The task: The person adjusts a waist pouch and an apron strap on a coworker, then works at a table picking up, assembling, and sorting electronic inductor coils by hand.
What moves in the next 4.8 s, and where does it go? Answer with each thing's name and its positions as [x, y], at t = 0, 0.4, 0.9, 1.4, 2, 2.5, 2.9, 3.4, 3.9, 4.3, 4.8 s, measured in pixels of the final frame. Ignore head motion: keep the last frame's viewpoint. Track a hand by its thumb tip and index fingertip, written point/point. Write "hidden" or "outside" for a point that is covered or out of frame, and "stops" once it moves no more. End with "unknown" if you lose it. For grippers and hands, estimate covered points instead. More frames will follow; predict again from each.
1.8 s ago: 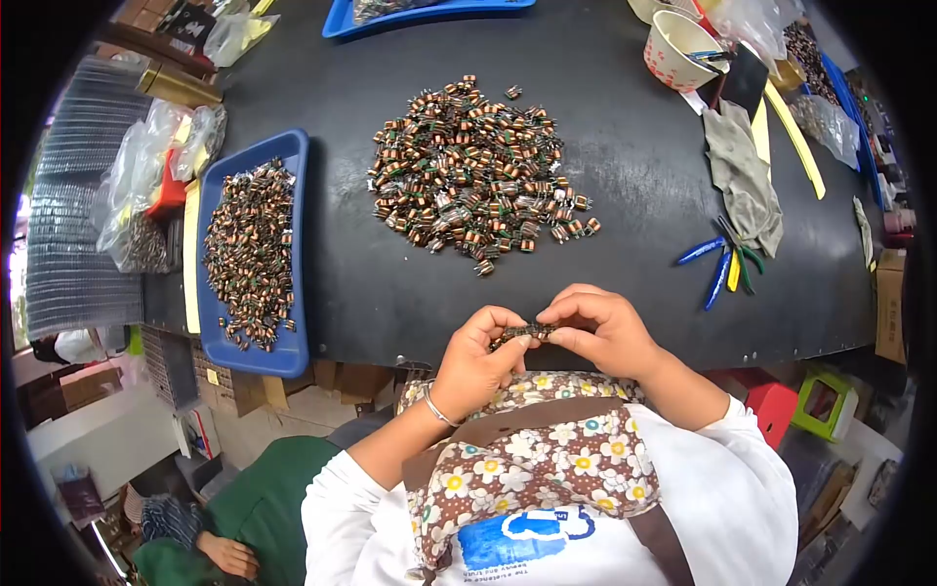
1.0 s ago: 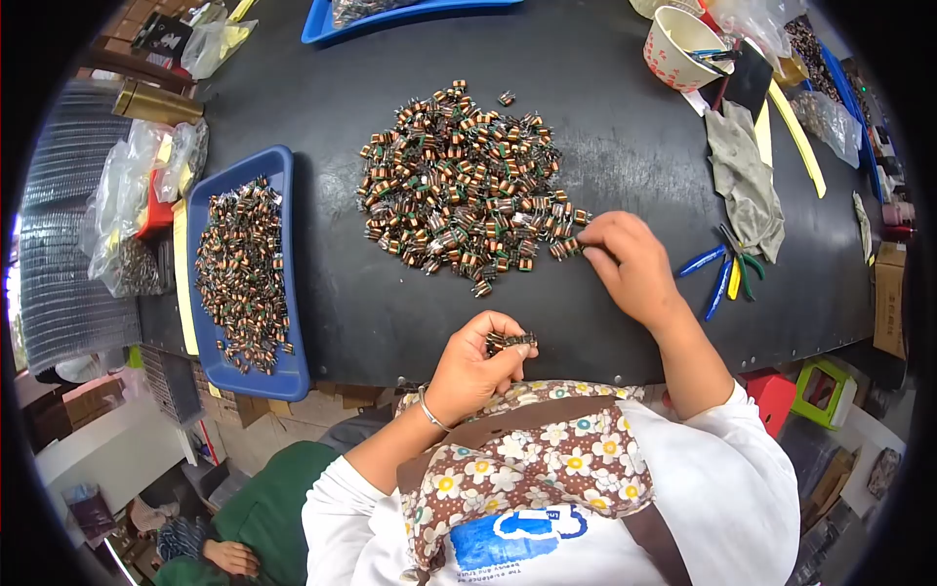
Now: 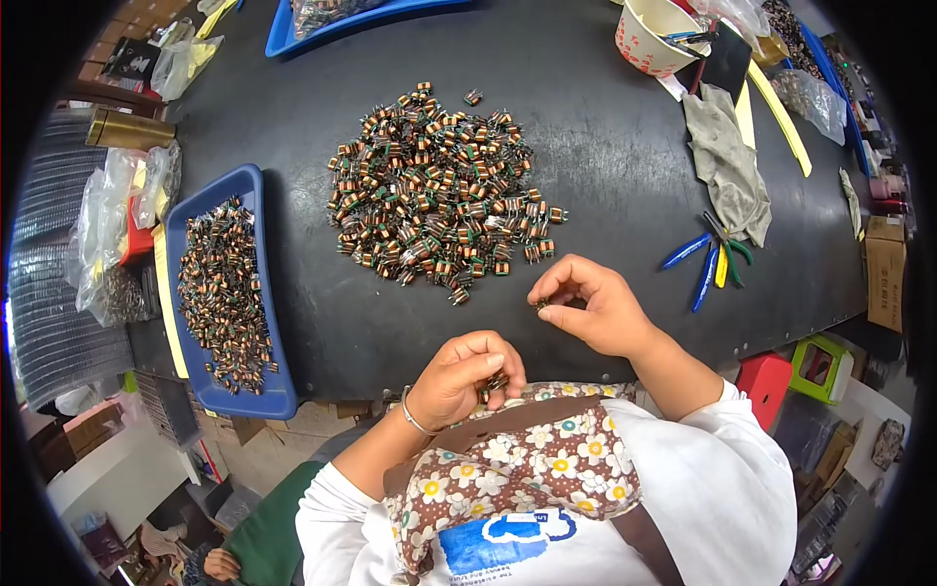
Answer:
bunch of copper inductor coils: [492, 385] [487, 377] [489, 382] [495, 347] [491, 346] [488, 342] [487, 348] [490, 347] [490, 386] [489, 378] [481, 355]
copper inductor coil: [546, 248] [546, 248] [549, 261] [518, 343] hidden hidden hidden hidden hidden hidden hidden
copper inductor coil: [531, 253] [531, 253] [531, 253] [527, 258] [511, 338] hidden hidden hidden hidden hidden hidden
copper inductor coil: [558, 215] [558, 215] [558, 215] [558, 215] [558, 215] [558, 215] [558, 215] [558, 240] [538, 285] [516, 355] hidden
copper inductor coil: hidden hidden hidden hidden [538, 229] [536, 281] hidden hidden hidden hidden hidden
left hand: [502, 356]/[505, 364] [510, 358]/[519, 349] [505, 347]/[523, 358] [512, 347]/[517, 339] [509, 344]/[506, 335] [504, 343]/[498, 333] [512, 348]/[505, 334] [505, 349]/[500, 339] [507, 363]/[509, 360] [505, 359]/[515, 350] [511, 344]/[515, 327]
right hand: [546, 312]/[546, 295] [536, 328]/[532, 301] [555, 264]/[553, 251] [539, 268]/[533, 255] [529, 339]/[519, 334] [548, 291]/[545, 273] [528, 348]/[503, 334] [561, 246]/[557, 228] [533, 301]/[537, 278] [533, 364]/[523, 334] [530, 313]/[525, 303]

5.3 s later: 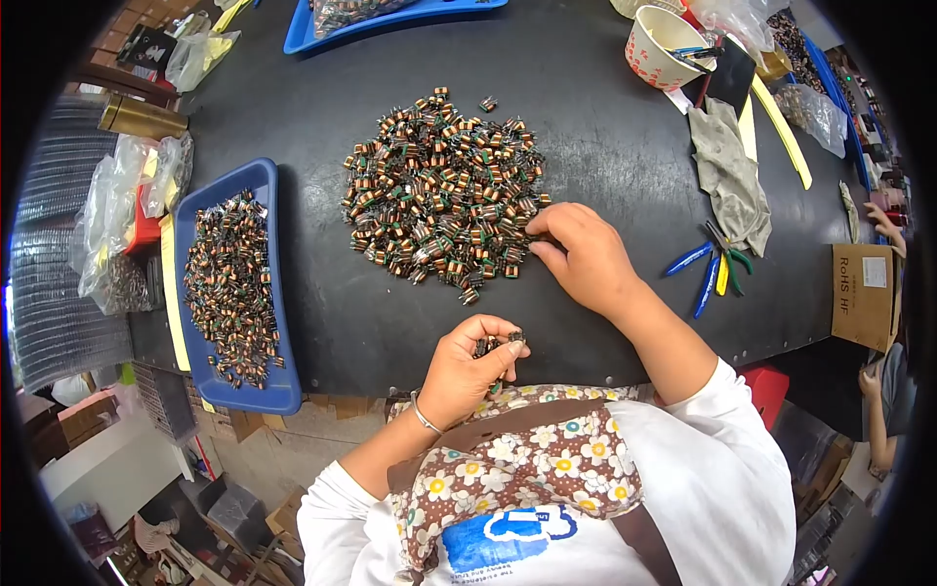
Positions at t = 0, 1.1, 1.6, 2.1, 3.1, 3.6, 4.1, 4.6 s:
bunch of copper inductor coils: [496, 346] [497, 341] [503, 348] [525, 402] [493, 372] [249, 332] hidden hidden
copper inductor coil: hidden [537, 254] [536, 256] [548, 273] hidden hidden hidden hidden
copper inductor coil: hidden hidden hidden hidden hidden [535, 285] [506, 322] hidden
left hand: [515, 344]/[513, 335] [519, 341]/[512, 330] [522, 351]/[518, 342] [540, 384]/[549, 387] [526, 358]/[529, 356] [223, 294]/[231, 291] [409, 299]/[443, 298] [502, 328]/[516, 337]
right hand: [541, 247]/[537, 228] [540, 335]/[530, 323] [544, 261]/[536, 245] [548, 285]/[549, 263] [528, 253]/[516, 240] [543, 292]/[535, 267] [518, 333]/[511, 313] [548, 259]/[544, 250]

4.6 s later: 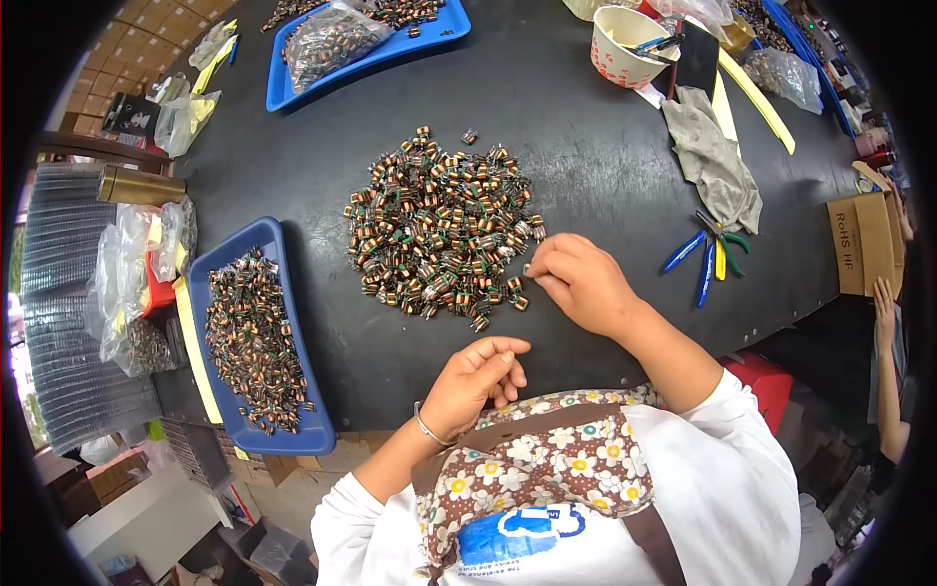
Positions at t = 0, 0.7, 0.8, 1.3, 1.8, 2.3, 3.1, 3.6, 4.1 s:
copper inductor coil: [529, 270] [509, 351] [507, 348] hidden hidden hidden hidden hidden hidden
copper inductor coil: [514, 284] [536, 296] [532, 317] [510, 355] hidden hidden hidden hidden hidden
copper inductor coil: [518, 302] [518, 302] [518, 302] [521, 313] [508, 349] hidden hidden hidden hidden
bunch of copper inductor coils: hidden hidden hidden [497, 360] [491, 357] [493, 355] [501, 363] [500, 361] [509, 394]
left hand: [511, 351]/[526, 357] [512, 354]/[516, 346] [515, 352]/[516, 345] [509, 359]/[505, 353] [510, 357]/[506, 346] [507, 356]/[503, 345] [517, 365]/[514, 357] [515, 364]/[513, 355] [523, 369]/[526, 367]
right hand: [544, 279]/[539, 272] [547, 299]/[538, 284] [545, 319]/[540, 306] [528, 314]/[527, 298] [523, 351]/[523, 341] [524, 329]/[522, 310] [556, 254]/[540, 242] [558, 262]/[545, 247] [540, 374]/[530, 360]

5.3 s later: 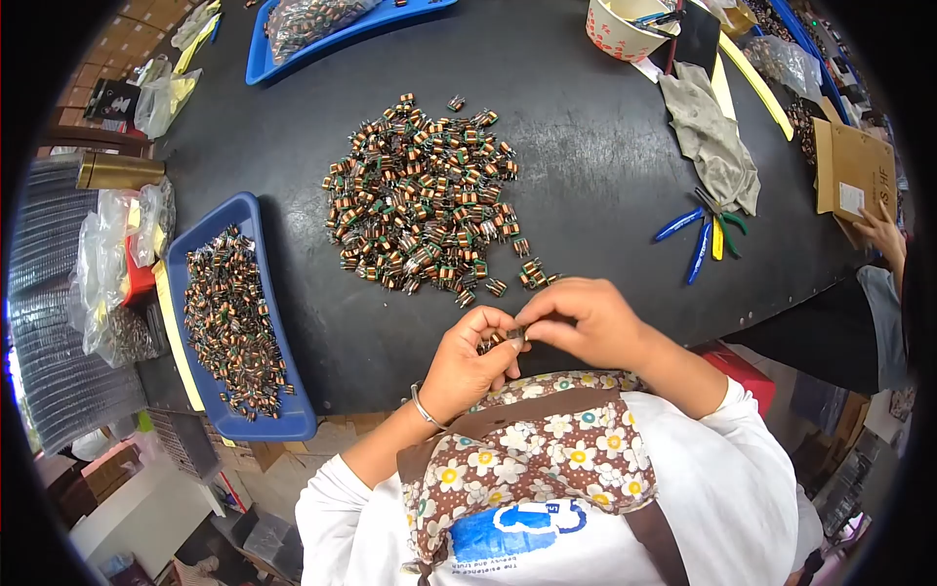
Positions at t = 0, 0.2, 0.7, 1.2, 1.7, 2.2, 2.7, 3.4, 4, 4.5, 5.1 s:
bunch of copper inductor coils: [498, 340] [495, 342] [502, 342] [505, 345] [503, 349] [490, 388] [493, 381] [493, 342] [493, 340] [491, 340] [487, 379]
copper inductor coil: hidden hidden [535, 277] [532, 276] [544, 309] [536, 314] hidden hidden hidden hidden hidden
copper inductor coil: hidden hidden hidden [511, 277] [511, 277] [511, 277] [511, 277] [520, 297] [508, 337] hidden hidden
copper inductor coil: [495, 286] [495, 286] [495, 286] [495, 286] [495, 286] [495, 286] [495, 286] [495, 286] [498, 289] [519, 322] hidden
left hand: [519, 339]/[515, 330] [517, 343]/[513, 334] [519, 345]/[513, 332] [518, 350]/[513, 338] [520, 354]/[512, 345] [509, 352]/[513, 367] [513, 341]/[532, 348] [510, 339]/[507, 334] [505, 341]/[502, 331] [505, 340]/[501, 332] [499, 336]/[516, 352]
right hand: [534, 330]/[529, 319] [528, 341]/[527, 330] [548, 341]/[547, 327] [545, 286]/[543, 273] [542, 322]/[544, 300] [536, 326]/[535, 307] [542, 275]/[534, 263] [534, 293]/[532, 284] [508, 298]/[504, 280] [528, 324]/[518, 309] [525, 349]/[521, 338]

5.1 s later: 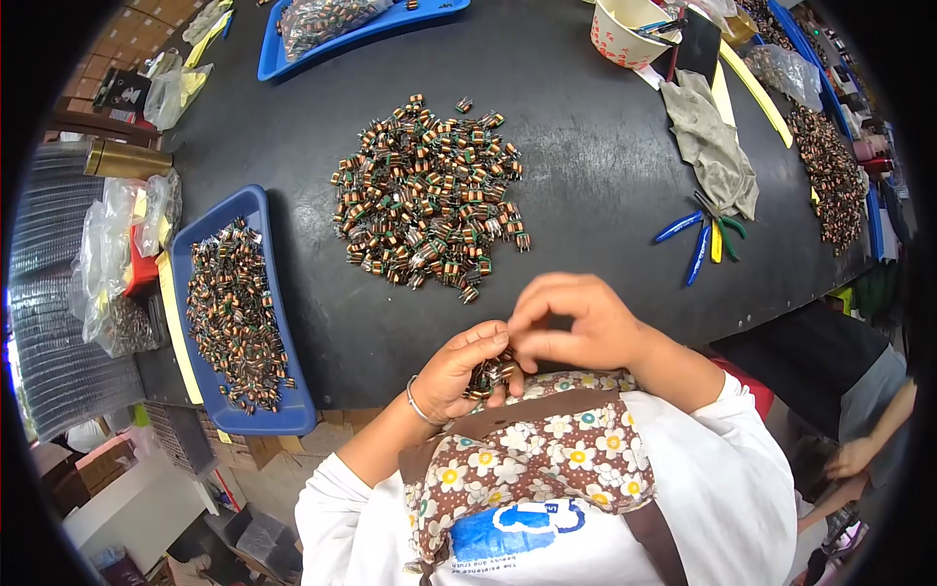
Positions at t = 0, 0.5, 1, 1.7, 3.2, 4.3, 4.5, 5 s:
bunch of copper inductor coils: [489, 374] [486, 353] [494, 336] [502, 343] [501, 336] [510, 384] [508, 389] [488, 338]
left hand: [501, 331]/[518, 347] [509, 327]/[515, 308] [509, 335]/[511, 326] [524, 345]/[520, 331] [515, 342]/[510, 330] [518, 383]/[523, 381] [517, 368]/[521, 369] [508, 338]/[502, 331]
right hand: [527, 342]/[524, 331] [527, 297]/[523, 289] [526, 241]/[516, 224] [525, 334]/[518, 328] [542, 307]/[546, 286] [520, 297]/[513, 287] [530, 305]/[529, 296] [518, 276]/[506, 250]

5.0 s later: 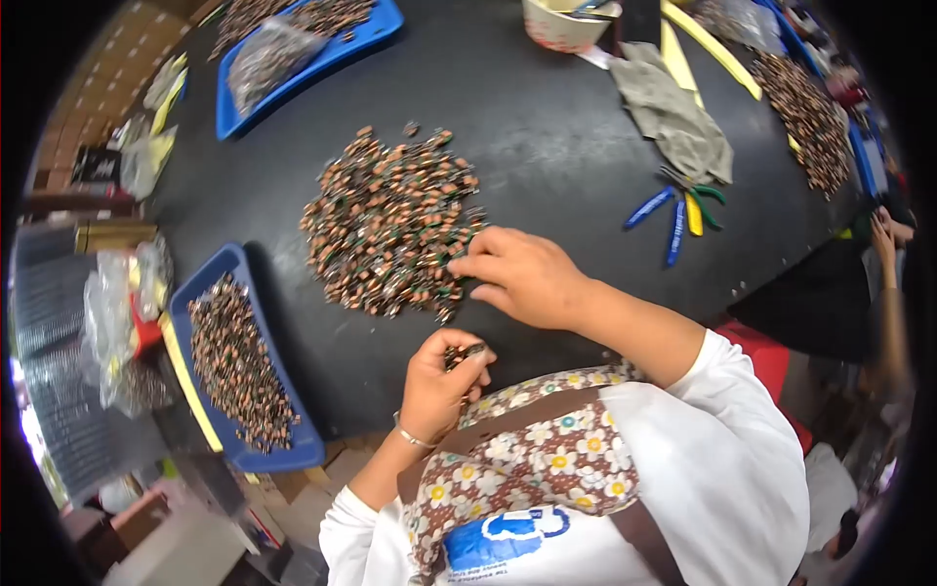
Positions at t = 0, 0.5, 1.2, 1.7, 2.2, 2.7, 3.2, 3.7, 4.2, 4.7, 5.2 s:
bunch of copper inductor coils: [463, 355] [466, 353] [472, 371] [472, 356] [475, 352] [463, 356] hidden hidden hidden hidden hidden
copper inductor coil: hidden [487, 286] [493, 314] [498, 334] [498, 342] hidden hidden hidden hidden hidden hidden
copper inductor coil: hidden hidden hidden hidden hidden hidden [440, 313] [440, 313] [445, 342] [480, 350] [486, 344]
copper inductor coil: hidden hidden hidden hidden hidden hidden hidden [469, 226] [520, 279] [509, 321] [501, 335]
copper inductor coil: hidden hidden hidden hidden hidden hidden hidden [456, 237] [496, 277] stops
left hand: [482, 352]/[475, 346] [483, 351]/[478, 347] [485, 350]/[488, 342] [484, 352]/[488, 336] [488, 350]/[488, 338] [476, 345]/[472, 337] [198, 419]/[188, 400] [442, 340]/[431, 314] [452, 344]/[438, 339] [481, 357]/[490, 338] [483, 355]/[488, 335]
right hand: [481, 290]/[463, 268] [501, 293]/[487, 275] [498, 355]/[481, 342] [507, 340]/[492, 325] [501, 349]/[493, 330] [498, 338]/[487, 316] [487, 292]/[482, 283] [475, 234]/[467, 212] [536, 288]/[525, 270] [518, 327]/[503, 315] [510, 339]/[498, 323]

